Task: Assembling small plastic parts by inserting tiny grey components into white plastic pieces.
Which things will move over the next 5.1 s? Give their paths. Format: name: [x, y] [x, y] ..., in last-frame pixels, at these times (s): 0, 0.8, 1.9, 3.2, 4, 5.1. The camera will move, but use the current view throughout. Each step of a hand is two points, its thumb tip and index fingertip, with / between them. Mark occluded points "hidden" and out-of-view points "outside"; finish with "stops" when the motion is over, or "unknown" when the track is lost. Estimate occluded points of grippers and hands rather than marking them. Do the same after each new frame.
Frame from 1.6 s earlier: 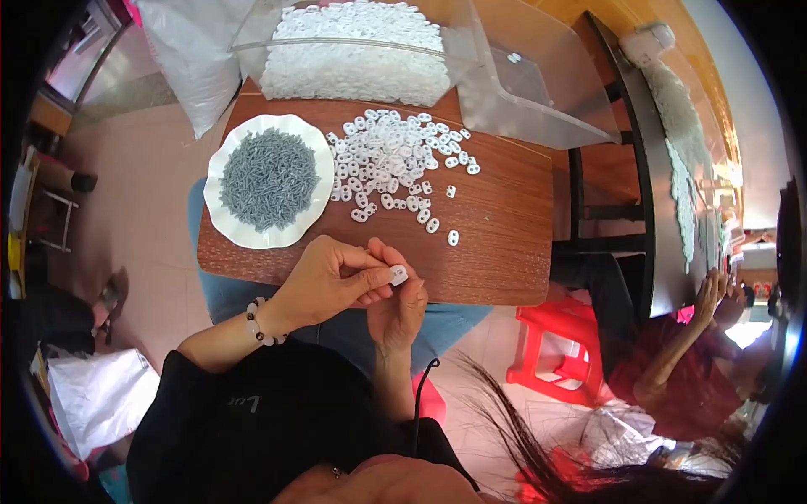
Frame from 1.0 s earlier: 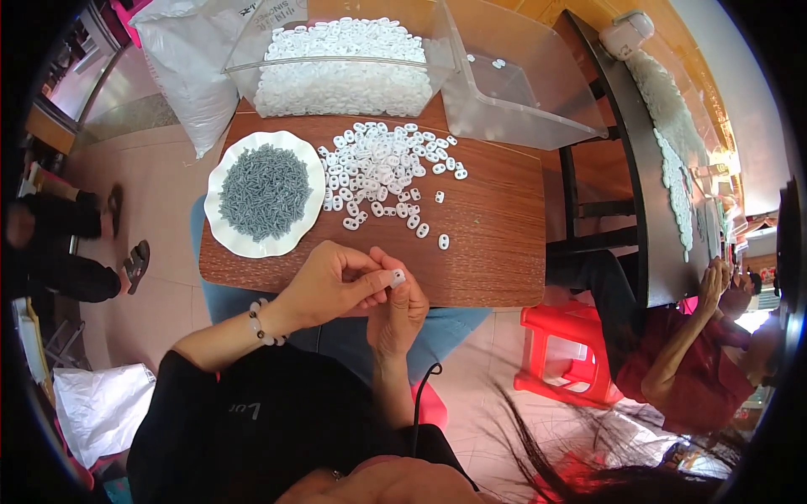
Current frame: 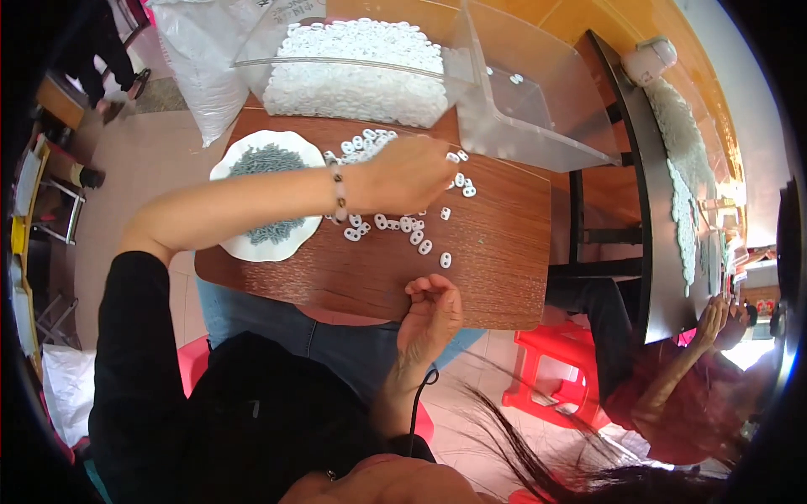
small white two-hole insert: hidden [422, 255] [395, 283] [368, 288] [368, 275] [355, 276]
left hand: [441, 184]/[435, 182] [428, 244]/[423, 238] [248, 217]/[244, 202] [260, 207]/[256, 203] [259, 177]/[263, 171] [321, 239]/[331, 223]
right hand: [455, 295]/[435, 278] [447, 289]/[432, 271] [408, 285]/[403, 283] [370, 292]/[373, 284] [372, 278]/[375, 271] [360, 278]/[363, 270]

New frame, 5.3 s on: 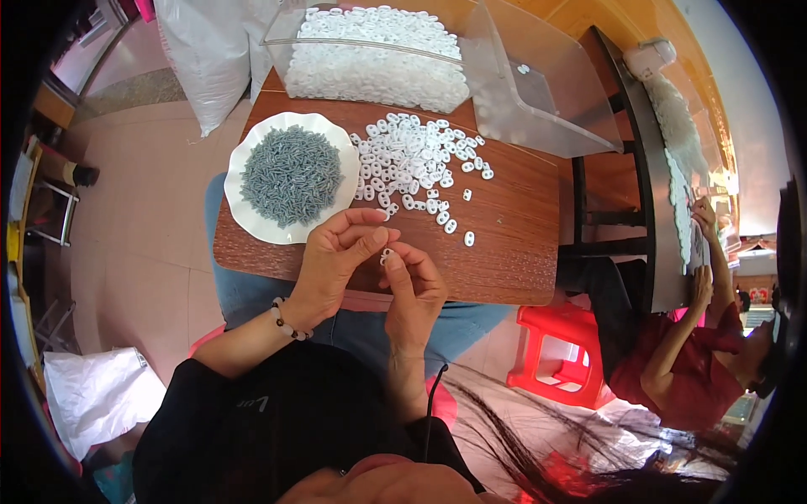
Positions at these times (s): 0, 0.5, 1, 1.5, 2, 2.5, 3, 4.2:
small white two-hole insert: [386, 256] [383, 261] [392, 274] [398, 255] stops
left hand: [381, 235]/[383, 218] [379, 240]/[380, 225] [389, 261]/[394, 254] [380, 248]/[384, 249] [384, 252]/[387, 256] unknown
right hand: [393, 256]/[393, 246] [391, 261]/[387, 249] [399, 265]/[395, 263] [401, 260]/[404, 244] [404, 262]/[407, 251] stops

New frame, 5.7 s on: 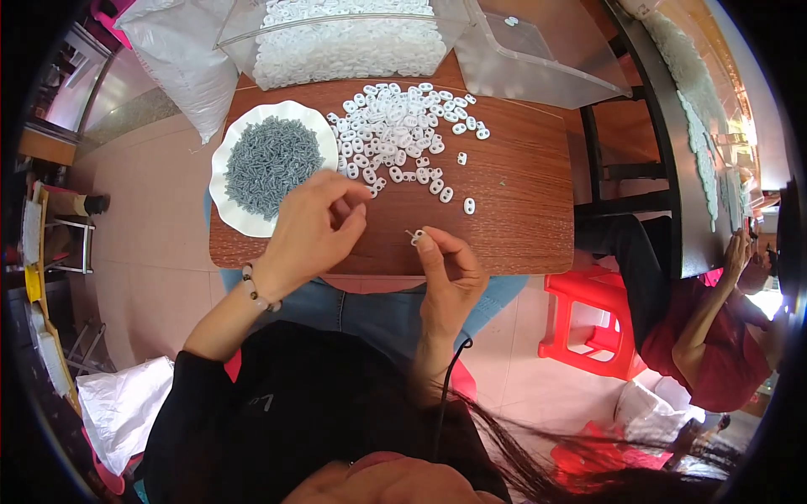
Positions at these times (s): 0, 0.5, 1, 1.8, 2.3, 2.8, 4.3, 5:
small white two-hole insert: [417, 237] [424, 239] [422, 237] [398, 249] [400, 245] [394, 244] [403, 261] [404, 262]
tiny grey pin: [409, 232] [415, 234] [413, 232] [388, 246] [391, 241] [388, 241] hidden hidden
white oval two-hole piece: [372, 192] [371, 198] [371, 219] [379, 234] [381, 236] [381, 237] [400, 254] [400, 257]
left hand: [365, 213]/[362, 203] [367, 209]/[366, 195] [364, 230]/[371, 206] [368, 228]/[379, 224] [370, 232]/[380, 225] [372, 236]/[379, 226] [392, 256]/[372, 234] [386, 257]/[375, 234]
right hand: [422, 242]/[427, 232] [430, 244]/[435, 233] [428, 242]/[432, 232] [405, 253]/[409, 241] [406, 249]/[410, 239] [401, 249]/[405, 239] [411, 268]/[385, 232] [410, 272]/[387, 237]

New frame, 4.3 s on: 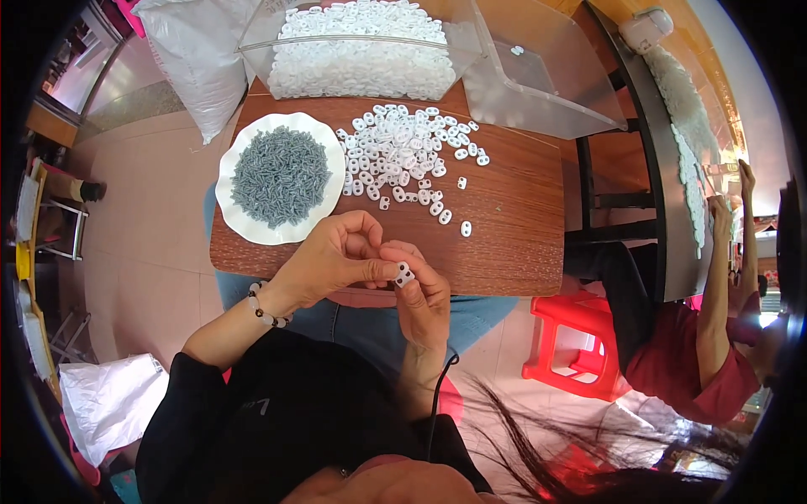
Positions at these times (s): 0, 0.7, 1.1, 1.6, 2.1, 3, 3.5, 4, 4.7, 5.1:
small white two-hole insert: [405, 277] [405, 278] [406, 281] [407, 285] [406, 279] [419, 265] [420, 267] [422, 269] hidden hidden
white oval two-hole piece: [402, 271] [402, 273] [404, 278] [404, 283] [405, 278] [418, 263] [419, 267] [421, 269] hidden hidden
left hand: [394, 272]/[376, 250] [389, 273]/[379, 250] [391, 278]/[380, 254] [391, 288]/[379, 260] [389, 280]/[382, 261] [409, 263]/[400, 241] [411, 269]/[403, 245] [410, 274]/[405, 243] [519, 58]/[518, 53] [439, 151]/[432, 142]
right hand: [412, 284]/[388, 249] [411, 289]/[390, 254] [413, 291]/[390, 261] [411, 293]/[388, 269] [407, 285]/[388, 266] [423, 278]/[411, 237] [419, 281]/[411, 245] [438, 283]/[414, 242] [475, 293]/[448, 260] [463, 261]/[442, 244]

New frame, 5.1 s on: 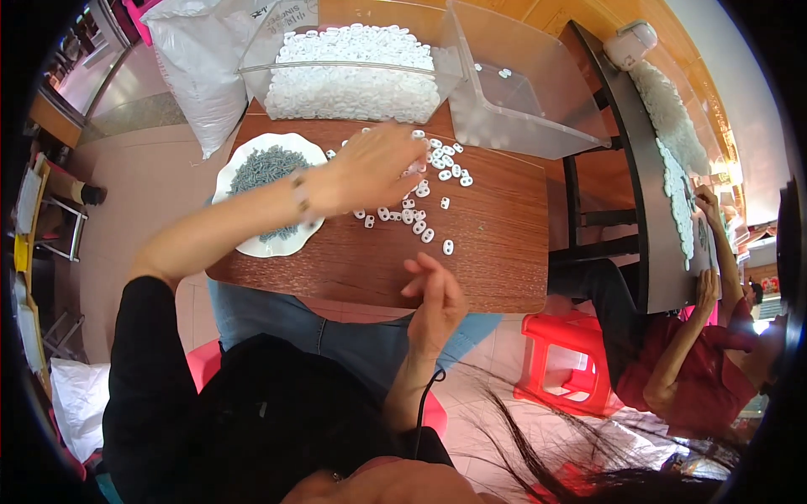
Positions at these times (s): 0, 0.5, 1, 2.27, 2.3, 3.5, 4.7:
small white two-hole insert: [396, 215] hidden hidden hidden hidden [289, 207] [284, 196]
left hand: [421, 171]/[414, 162] [311, 235]/[311, 222] [287, 207]/[281, 197] [272, 179]/[275, 173] [270, 180]/[273, 174] [276, 206]/[279, 201] [264, 198]/[255, 226]
right hand: [442, 275]/[423, 259] [400, 220]/[401, 208] [406, 217]/[410, 214] [409, 236]/[413, 235] [406, 237]/[410, 235] [295, 204]/[293, 209] [293, 197]/[295, 190]

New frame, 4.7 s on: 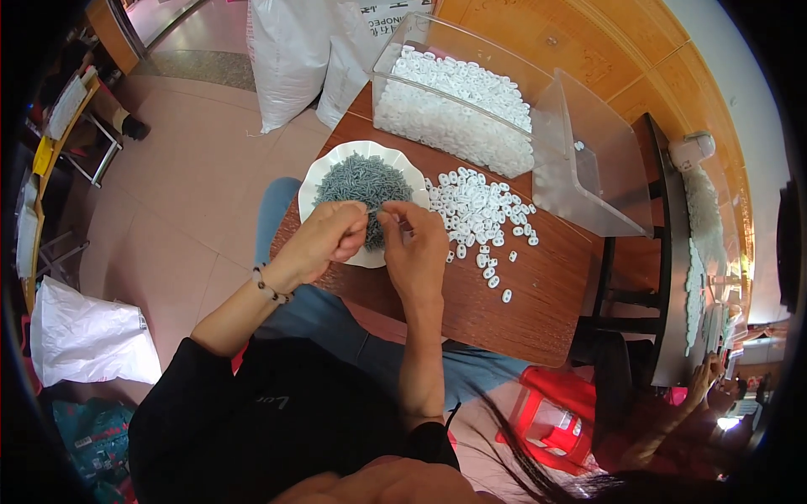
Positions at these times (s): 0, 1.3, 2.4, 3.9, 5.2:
small white two-hole insert: [381, 210] hidden hidden [439, 292] hidden
tiny grey pin: [372, 210] hidden hidden [433, 290] [432, 293]
left hand: [364, 208]/[349, 233] [369, 226]/[342, 238] [380, 236]/[381, 244] [428, 287]/[427, 288] [429, 292]/[427, 292]
right hand: [389, 215]/[392, 208] [385, 231]/[384, 232] [402, 239]/[405, 236] [443, 297]/[445, 289] unknown

